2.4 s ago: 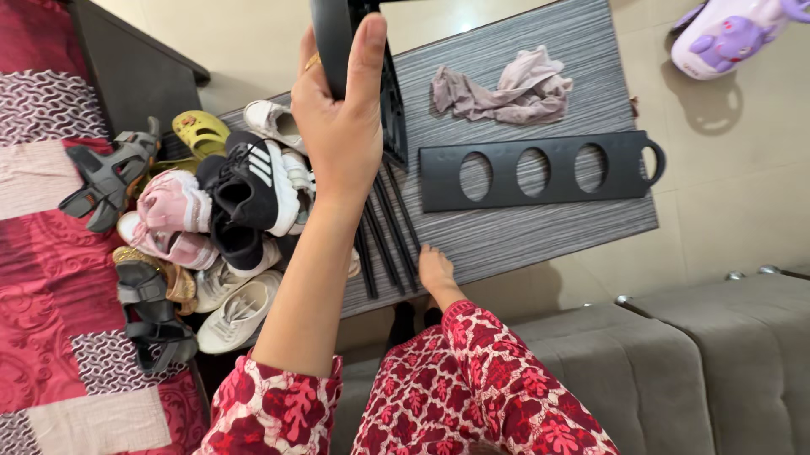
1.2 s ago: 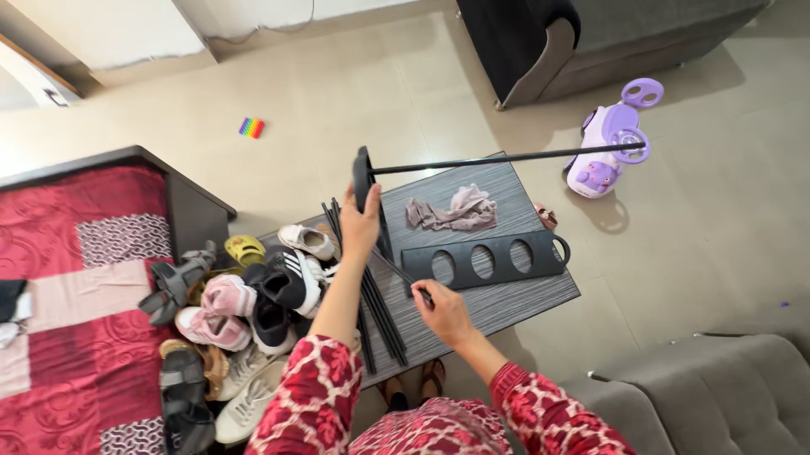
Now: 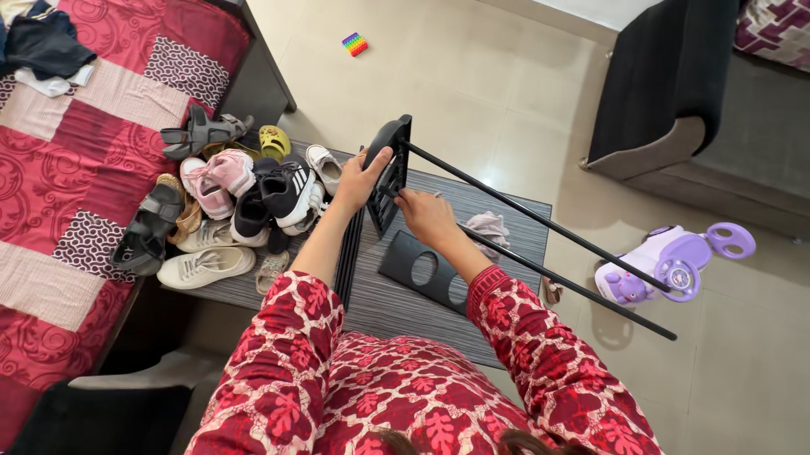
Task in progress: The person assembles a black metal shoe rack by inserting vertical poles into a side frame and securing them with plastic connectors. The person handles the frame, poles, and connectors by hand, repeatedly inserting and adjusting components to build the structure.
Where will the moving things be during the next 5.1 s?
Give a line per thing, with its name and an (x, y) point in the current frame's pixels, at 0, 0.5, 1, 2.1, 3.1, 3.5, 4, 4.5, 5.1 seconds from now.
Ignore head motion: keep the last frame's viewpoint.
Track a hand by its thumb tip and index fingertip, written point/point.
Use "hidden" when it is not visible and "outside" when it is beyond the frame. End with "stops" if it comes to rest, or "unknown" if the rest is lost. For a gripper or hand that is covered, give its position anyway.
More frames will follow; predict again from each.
black plastic rack side frame: (391, 174) (390, 168) (393, 165) (375, 163) (381, 160) (385, 161) (394, 164) (388, 161) (382, 152)
black metal pole: (532, 267) (529, 272) (535, 280) (518, 231) (512, 254) (515, 245) (520, 270) (513, 243) (515, 233)
left hand: (387, 150)/(386, 169) (385, 145)/(387, 171) (387, 147)/(390, 170) (364, 134)/(359, 147) (382, 132)/(380, 133) (390, 133)/(383, 133) (401, 145)/(395, 142) (391, 133)/(387, 132) (376, 128)/(376, 129)
right hand: (397, 200)/(403, 199) (389, 202)/(396, 195) (389, 198)/(395, 195) (395, 194)/(399, 183) (391, 188)/(401, 214) (384, 192)/(395, 190) (385, 190)/(401, 213) (385, 187)/(397, 199) (380, 189)/(396, 193)

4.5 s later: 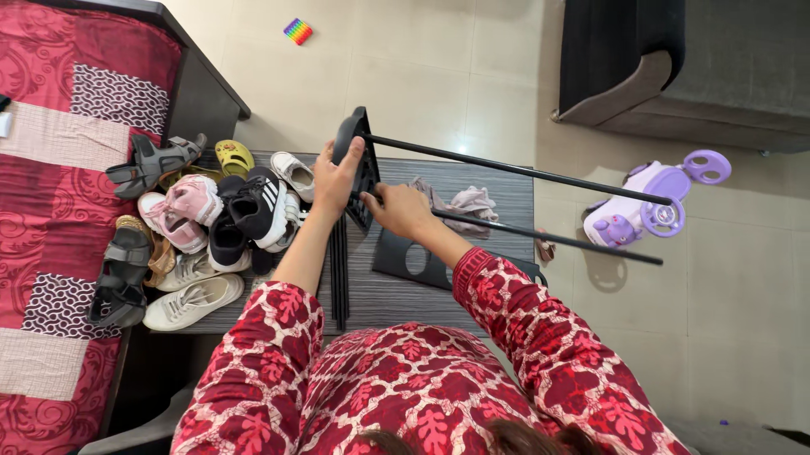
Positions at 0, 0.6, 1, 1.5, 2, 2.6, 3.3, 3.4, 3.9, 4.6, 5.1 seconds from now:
black plastic rack side frame: (362, 171) (353, 164) (356, 163) (356, 171) (355, 167) (350, 165) (359, 174) (362, 174) (361, 170) (389, 171) (379, 145)
black metal pole: (509, 229) (510, 221) (513, 234) (502, 239) (506, 225) (503, 221) (510, 218) (507, 220) (510, 208) (538, 205) (547, 186)
left hand: (359, 142)/(353, 138) (342, 141)/(341, 138) (348, 146)/(343, 139) (353, 144)/(346, 135) (346, 138)/(342, 133) (343, 141)/(338, 134) (351, 139)/(346, 141) (355, 140)/(342, 139) (465, 223)/(460, 191) (397, 166)/(377, 126) (364, 139)/(344, 135)
right hand: (365, 198)/(379, 206) (359, 202)/(378, 203) (358, 199)/(378, 213) (360, 193)/(384, 217) (359, 199)/(365, 192) (353, 194)/(365, 198) (434, 215)/(441, 191) (465, 211)/(474, 193) (504, 209)/(512, 207) (502, 204)/(495, 195) (504, 183)/(496, 176)

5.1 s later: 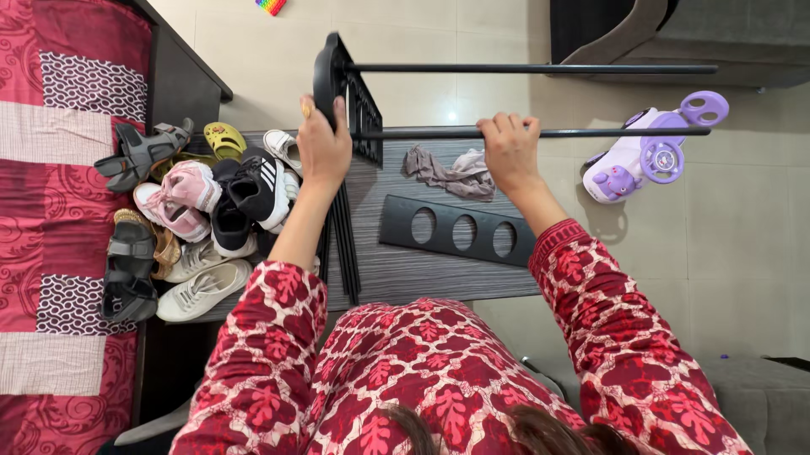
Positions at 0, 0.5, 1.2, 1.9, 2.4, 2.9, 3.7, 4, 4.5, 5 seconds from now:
black plastic rack side frame: (354, 104) (348, 108) (332, 115) (279, 109) (265, 98) (258, 87) (285, 81) (309, 77) (286, 73) (261, 76)
black metal pole: (532, 133) (518, 128) (503, 113) (399, 100) (334, 84) (312, 104) (447, 73) (483, 102) (448, 113) (428, 120)
black metal pole: hidden hidden hidden hidden hidden (337, 189) (354, 194) (397, 242) (418, 210) (405, 177)
left hand: (338, 98)/(318, 97) (346, 91)/(313, 90) (320, 88)/(291, 89) (233, 87)/(235, 88) (216, 88)/(220, 87) (230, 95)/(226, 87) (253, 76)/(250, 76) (301, 59)/(277, 59) (283, 49)/(250, 45) (239, 48)/(211, 48)
right hand: (488, 134)/(479, 128) (477, 131)/(471, 121) (398, 186)/(387, 174) (344, 237)/(346, 233) (328, 233)/(329, 231) (328, 227)/(333, 221) (362, 224)/(372, 218) (402, 255)/(405, 250) (423, 216)/(423, 206) (407, 182)/(404, 172)

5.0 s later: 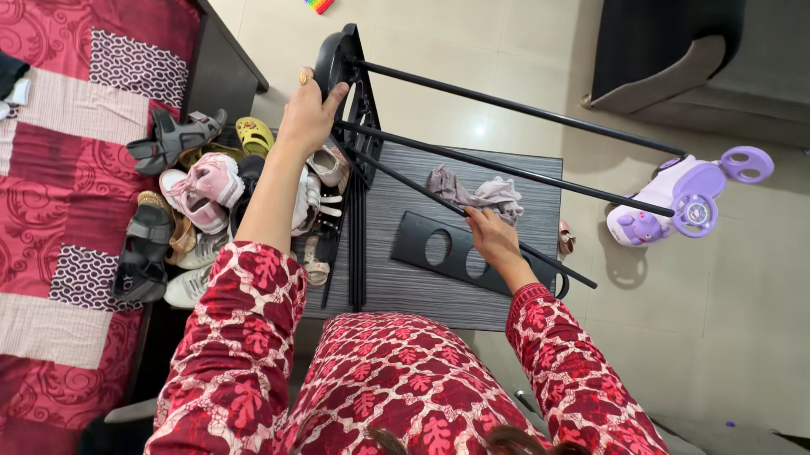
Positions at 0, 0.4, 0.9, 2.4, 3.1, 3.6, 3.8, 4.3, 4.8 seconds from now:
black plastic rack side frame: (354, 107) (349, 100) (344, 102) (344, 107) (327, 106) (355, 74) (373, 61) (394, 74) (405, 75)
black metal pole: (506, 168) (494, 170) (493, 164) (487, 162) (503, 163) (545, 261) (584, 163) outside outside
black metal pole: (466, 214) (466, 206) (466, 199) (474, 180) (489, 169) (555, 128) (580, 122) (665, 151) (692, 146)
left hand: (343, 82)/(314, 76) (332, 78)/(302, 72) (322, 74)/(302, 73) (311, 72)/(294, 86) (313, 128)/(315, 133) (323, 82)/(330, 105) (359, 24)/(353, 75) outside/(375, 7) outside/(371, 6)
right hand: (468, 219)/(465, 209) (464, 210)/(461, 199) (463, 201)/(460, 190) (448, 170)/(453, 166) (411, 165)/(413, 151) (444, 127)/(443, 117) (466, 116)/(471, 112) (477, 107)/(485, 95) (482, 100)/(502, 92)

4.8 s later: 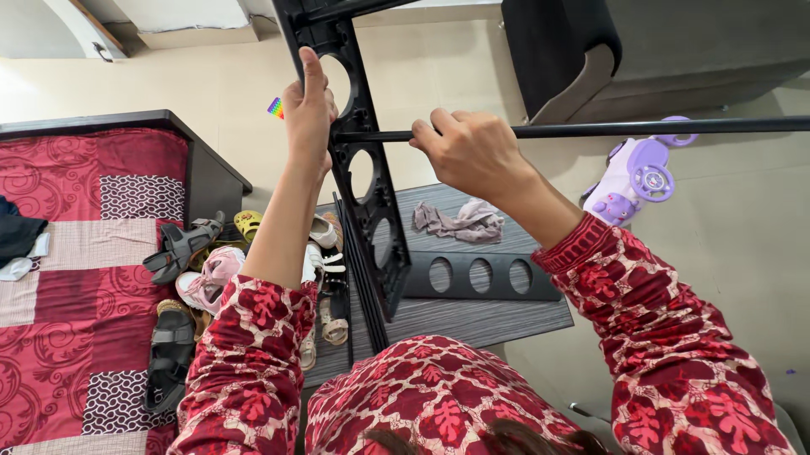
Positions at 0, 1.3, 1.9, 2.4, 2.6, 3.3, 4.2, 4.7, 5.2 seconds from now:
black plastic rack side frame: (354, 142) (359, 162) (362, 172) (303, 194) (296, 215) (276, 215) (279, 213) (270, 207) (324, 179)
black metal pole: (361, 6) (382, 40) (387, 51) (294, 112) (268, 128) (251, 160) (283, 159) (366, 106) (514, 56)
black metal pole: (576, 130) (564, 137) (567, 145) (447, 128) (419, 141) (338, 157) (345, 163) (390, 158) (516, 145)
black metal pole: hidden hidden hidden hidden hidden hidden (359, 233) (379, 192) (445, 174)
left hand: (306, 53)/(315, 101) (330, 82)/(331, 127) (339, 93)/(344, 129) (278, 131)/(285, 156) (268, 155)/(275, 183) (266, 181)/(267, 196) (287, 191)/(281, 196) (281, 186)/(279, 199) (294, 151)/(310, 179)
right hand: (414, 143)/(428, 133) (385, 164)/(406, 155) (389, 165)/(406, 164) (414, 195)/(404, 186) (403, 211)/(400, 209) (360, 260)/(360, 263) (346, 247)/(354, 250) (386, 208)/(391, 211) (433, 175)/(422, 156)

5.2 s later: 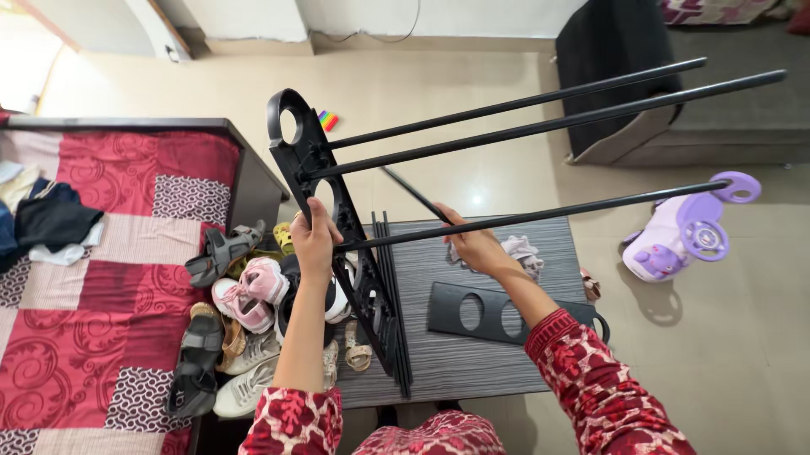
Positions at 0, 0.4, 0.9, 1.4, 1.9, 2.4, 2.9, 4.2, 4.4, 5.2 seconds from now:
black plastic rack side frame: (339, 227) (355, 208) (368, 201) (371, 200) (374, 203) (405, 189) (392, 191) (397, 211) (407, 211) (421, 224)
black metal pole: (544, 126) (616, 128) (644, 187) (644, 143) (633, 161) (635, 270) (631, 177) (631, 130) (643, 138) (715, 144)
black metal pole: (538, 215) (602, 242) (599, 288) (631, 288) (625, 305) (619, 389) (626, 326) (641, 307) (643, 308) (672, 265)
black metal pole: (462, 227) (566, 251) (599, 257) (644, 246) (637, 262) (619, 248) (661, 279) (660, 236) (668, 236) (675, 281)
left hand: (312, 200)/(325, 224) (315, 161)/(340, 189) (347, 152)/(357, 183) (328, 143)/(344, 178) (332, 151)/(349, 186) (367, 167)/(406, 176) (338, 148)/(385, 159) (342, 181)/(367, 225) (356, 178)/(378, 223) (411, 242)/(421, 180)
right hand: (449, 227)/(440, 206) (469, 220)/(456, 197) (478, 217)/(464, 194) (492, 206)/(482, 189) (460, 206)/(467, 197) (458, 191)/(465, 180) (467, 199)/(458, 176) (468, 207)/(469, 194) (467, 202)/(475, 197) (445, 192)/(454, 200)

